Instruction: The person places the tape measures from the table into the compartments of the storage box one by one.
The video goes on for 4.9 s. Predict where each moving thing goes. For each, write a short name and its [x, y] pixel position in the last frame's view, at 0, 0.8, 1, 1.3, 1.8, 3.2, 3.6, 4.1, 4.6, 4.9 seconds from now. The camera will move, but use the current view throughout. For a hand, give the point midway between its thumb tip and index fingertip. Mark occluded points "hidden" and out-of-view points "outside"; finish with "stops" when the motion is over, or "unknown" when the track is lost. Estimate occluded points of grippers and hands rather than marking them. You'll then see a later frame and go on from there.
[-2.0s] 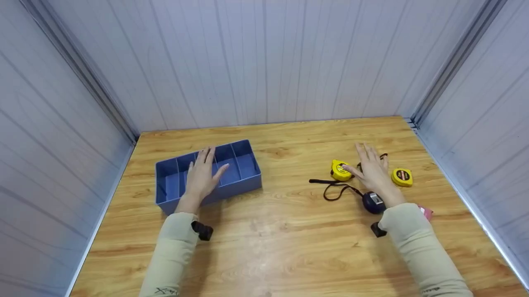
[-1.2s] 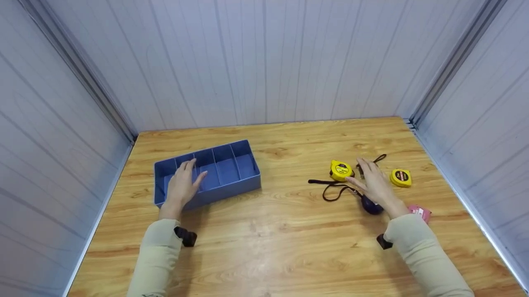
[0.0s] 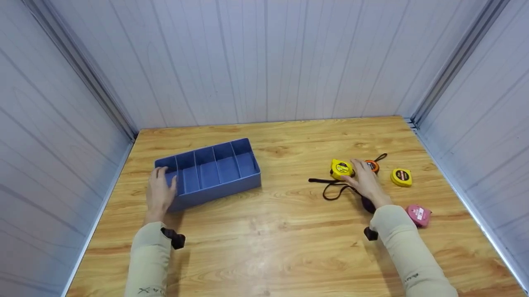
blue storage box with compartments: [208, 173] [208, 173] [208, 173] [208, 173] [208, 173] [208, 174] [210, 174] [217, 174] [223, 175] [227, 175]
left hand: [168, 170] [153, 172] [153, 173] [152, 174] [153, 177] [152, 179] [154, 178] [162, 177] [168, 176] [172, 175]

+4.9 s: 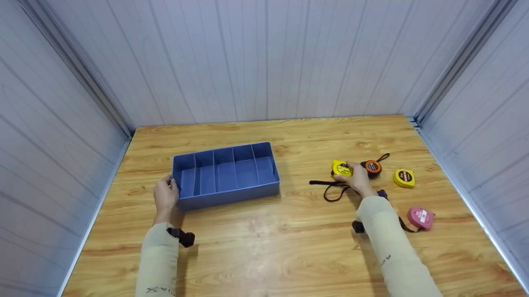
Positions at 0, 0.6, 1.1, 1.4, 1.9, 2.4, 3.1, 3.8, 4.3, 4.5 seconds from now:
blue storage box with compartments: [226, 175] [236, 176] [244, 178] [251, 178] [260, 178] [267, 179] [273, 180] stops
left hand: [170, 175] [180, 175] [187, 175] [194, 175] [204, 174] [211, 174] [217, 174] stops

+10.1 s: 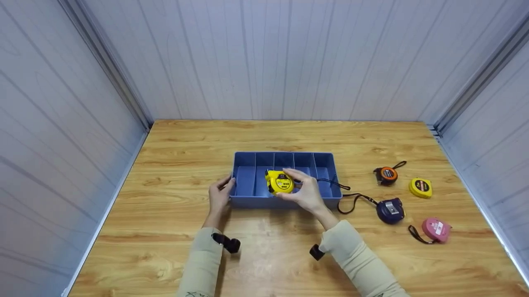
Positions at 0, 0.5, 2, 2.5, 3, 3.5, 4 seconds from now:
yellow tape measure with black strap: [280, 182] [275, 180] [253, 168] [249, 164] stops
right hand: [278, 181] [272, 178] [249, 167] [246, 162] stops

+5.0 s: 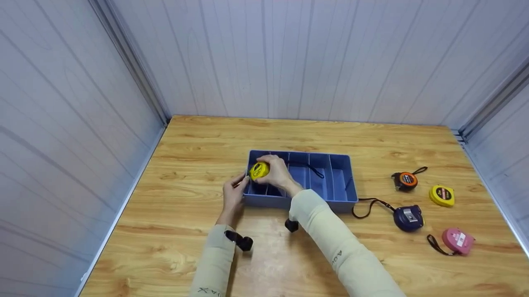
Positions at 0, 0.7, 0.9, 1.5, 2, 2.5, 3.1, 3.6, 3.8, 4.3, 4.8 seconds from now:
right hand: [253, 168] [251, 175] [251, 176] [250, 176] [252, 172] [256, 169] [265, 171] [280, 178] [286, 181] [304, 188] [321, 196]

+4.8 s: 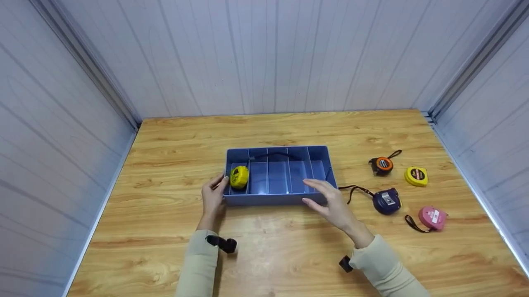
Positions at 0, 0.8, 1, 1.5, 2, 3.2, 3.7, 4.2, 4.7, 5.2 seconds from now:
right hand: [300, 190] [329, 195] [340, 195] [359, 194] [378, 194] [389, 200] stops

